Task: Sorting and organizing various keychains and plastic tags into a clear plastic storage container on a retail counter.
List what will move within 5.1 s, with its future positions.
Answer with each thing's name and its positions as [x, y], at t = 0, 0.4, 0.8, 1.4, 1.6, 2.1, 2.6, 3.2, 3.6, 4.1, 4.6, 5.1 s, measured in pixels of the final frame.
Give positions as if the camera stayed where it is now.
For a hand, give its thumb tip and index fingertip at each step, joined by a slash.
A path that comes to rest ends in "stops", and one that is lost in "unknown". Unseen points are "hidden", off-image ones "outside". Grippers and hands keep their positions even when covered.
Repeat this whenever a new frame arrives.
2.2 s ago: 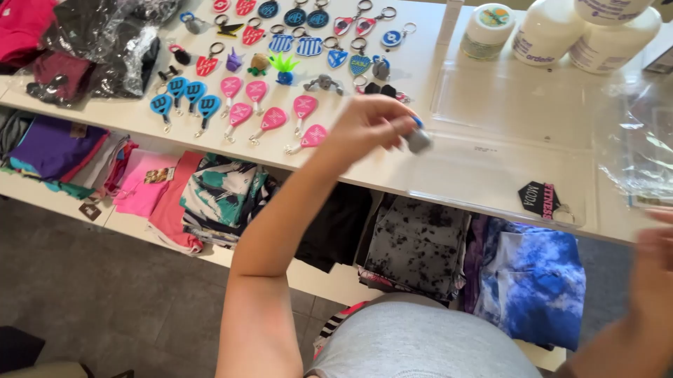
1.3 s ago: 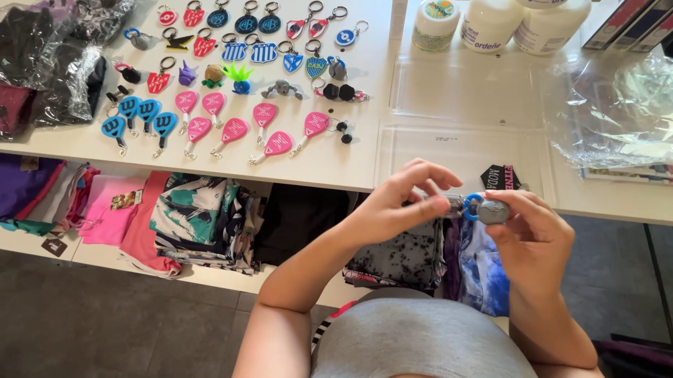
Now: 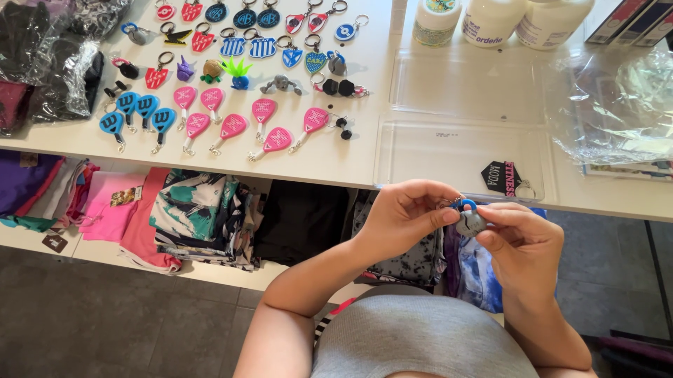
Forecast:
gray kettlebell keychain with blue handle: [470, 220] [470, 218] [471, 220] [467, 227] [462, 228] [463, 236] [481, 236] [408, 142] [401, 134] [399, 136] [399, 139] [394, 136]
left hand: [455, 216]/[460, 200] [454, 217]/[457, 195] [453, 224]/[453, 200] [454, 221]/[454, 207] [452, 217]/[451, 204] [453, 225]/[459, 201] [443, 223]/[462, 207] [404, 130]/[407, 125] [403, 120]/[408, 123] [401, 120]/[399, 118] [416, 144]/[410, 132] [372, 138]/[392, 138]
right hand: [478, 236]/[484, 209] [478, 237]/[487, 210] [484, 239]/[491, 211] [488, 237]/[486, 215] [469, 256]/[476, 217] [463, 255]/[474, 228] [491, 256]/[490, 223] [476, 228]/[493, 204] [504, 215]/[508, 203] stops

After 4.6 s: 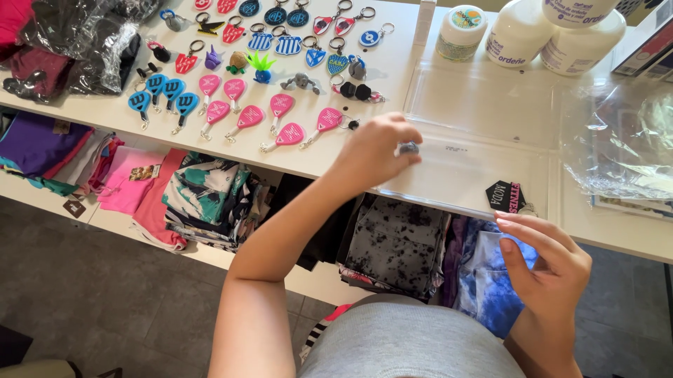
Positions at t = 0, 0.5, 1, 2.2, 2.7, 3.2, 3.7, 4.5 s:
gray kettlebell keychain with blue handle: [356, 70] [356, 70] [356, 70] [356, 70] [356, 70] [356, 70] [356, 62] [431, 277]
left hand: [422, 157]/[419, 144] [380, 146]/[400, 148] [396, 151]/[409, 140] [399, 148]/[406, 138] [359, 125]/[361, 116] [352, 71]/[362, 57] [354, 52]/[360, 53] [425, 263]/[432, 252]
right hand: [502, 236]/[502, 227] [501, 237]/[501, 228] [499, 238]/[499, 229] [506, 237]/[505, 230] [530, 244]/[527, 237] [552, 281]/[552, 274] [564, 301]/[561, 296] [427, 285]/[433, 267]

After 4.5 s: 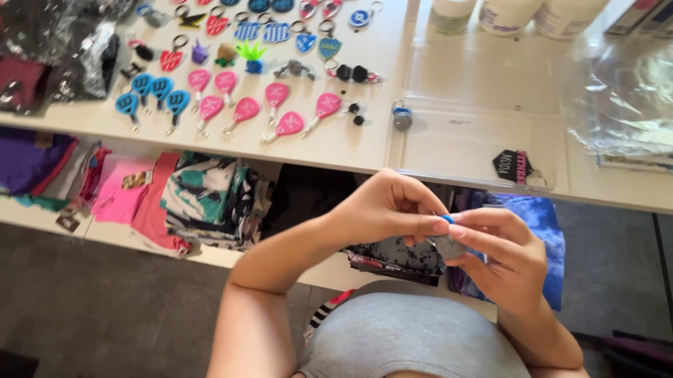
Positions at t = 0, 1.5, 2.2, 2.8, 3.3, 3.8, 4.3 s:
gray kettlebell keychain with blue handle: [450, 244] [487, 252] [448, 195] [412, 145] [400, 153] [397, 145] [396, 137]
left hand: [445, 230]/[450, 219] [481, 267]/[478, 249] [439, 215]/[438, 190] [325, 130]/[321, 116] [328, 129]/[327, 117] [328, 130]/[328, 120] [325, 133]/[327, 123]
right hand: [447, 252]/[451, 233] [491, 267]/[492, 241] [458, 210]/[461, 185] [419, 160]/[418, 145] [412, 166]/[408, 150] [409, 157]/[410, 142] [410, 163]/[414, 144]

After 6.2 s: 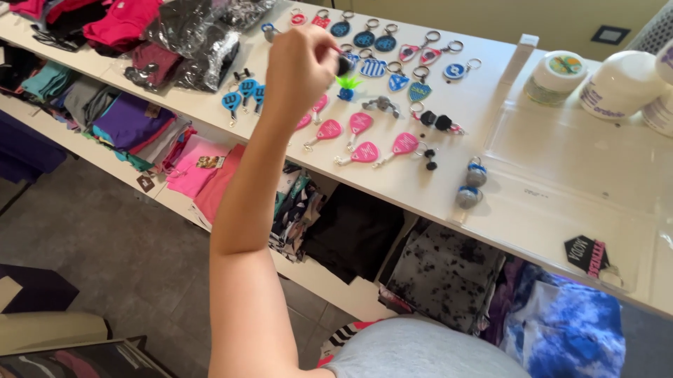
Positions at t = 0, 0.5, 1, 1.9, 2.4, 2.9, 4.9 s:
black kettlebell keychain with pink handle: [343, 65] [471, 161] [502, 186] [497, 188] [493, 189] [497, 192] [488, 187]
left hand: [327, 49]/[340, 52] [470, 138]/[478, 147] [500, 164]/[513, 179] [497, 168]/[510, 163] [468, 183]/[484, 194] [470, 181]/[482, 193] [432, 123]/[440, 119]

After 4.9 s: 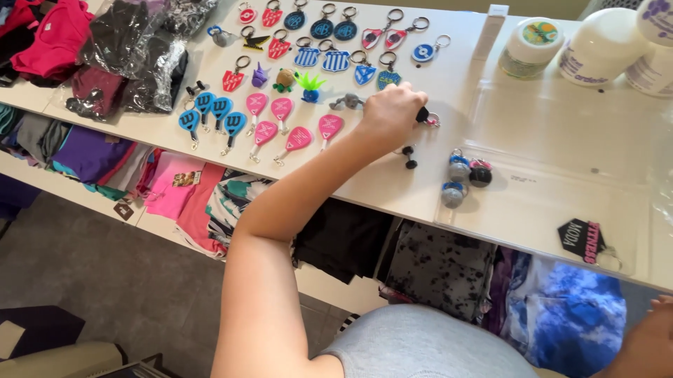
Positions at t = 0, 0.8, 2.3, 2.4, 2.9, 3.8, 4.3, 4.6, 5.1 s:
black kettlebell keychain with pink handle: [421, 113] [507, 282] [519, 315] [521, 317] [518, 323] [503, 310] [506, 308] stops
left hand: [407, 117]/[415, 110] [501, 298]/[531, 278] [509, 347]/[503, 312] [509, 348]/[507, 315] [511, 359]/[507, 312] [499, 330]/[505, 297] [500, 327]/[504, 294] [502, 328]/[502, 291] [505, 332]/[508, 290]
right hand: outside/[656, 300] [519, 316]/[545, 289] [546, 338]/[544, 298] [547, 340]/[547, 302] [541, 341]/[552, 301] [563, 304]/[570, 297] [511, 332]/[517, 299] [517, 330]/[520, 300] [517, 329]/[515, 308]

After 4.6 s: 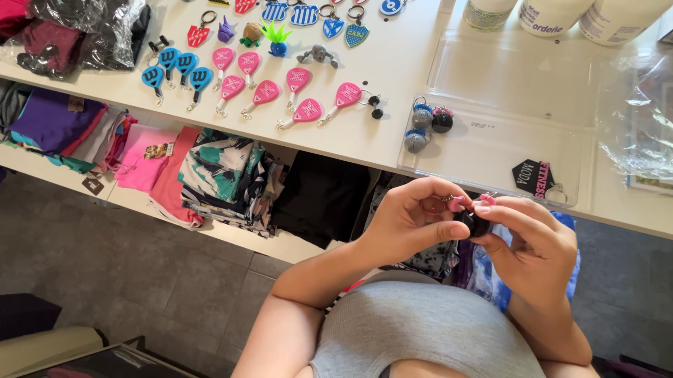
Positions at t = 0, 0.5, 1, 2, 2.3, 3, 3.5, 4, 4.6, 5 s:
black kettlebell keychain with pink handle: [472, 220] [471, 223] [464, 226] [462, 235] [463, 238] [484, 242] [466, 250] [468, 240] [483, 165] [452, 148]
left hand: [464, 232]/[465, 200] [466, 235]/[470, 196] [462, 241]/[458, 205] [458, 253]/[459, 216] [459, 257]/[461, 218] [428, 213]/[436, 195] [445, 235]/[467, 218] [441, 210]/[448, 204] [492, 146]/[498, 144] [458, 131]/[464, 134]
right hand: [479, 236]/[482, 210] [478, 234]/[476, 217] [466, 237]/[467, 219] [459, 255]/[472, 235] [460, 256]/[471, 233] [477, 254]/[487, 233] [465, 264]/[473, 242] [466, 256]/[473, 232] [477, 178]/[487, 155] [451, 156]/[460, 137]

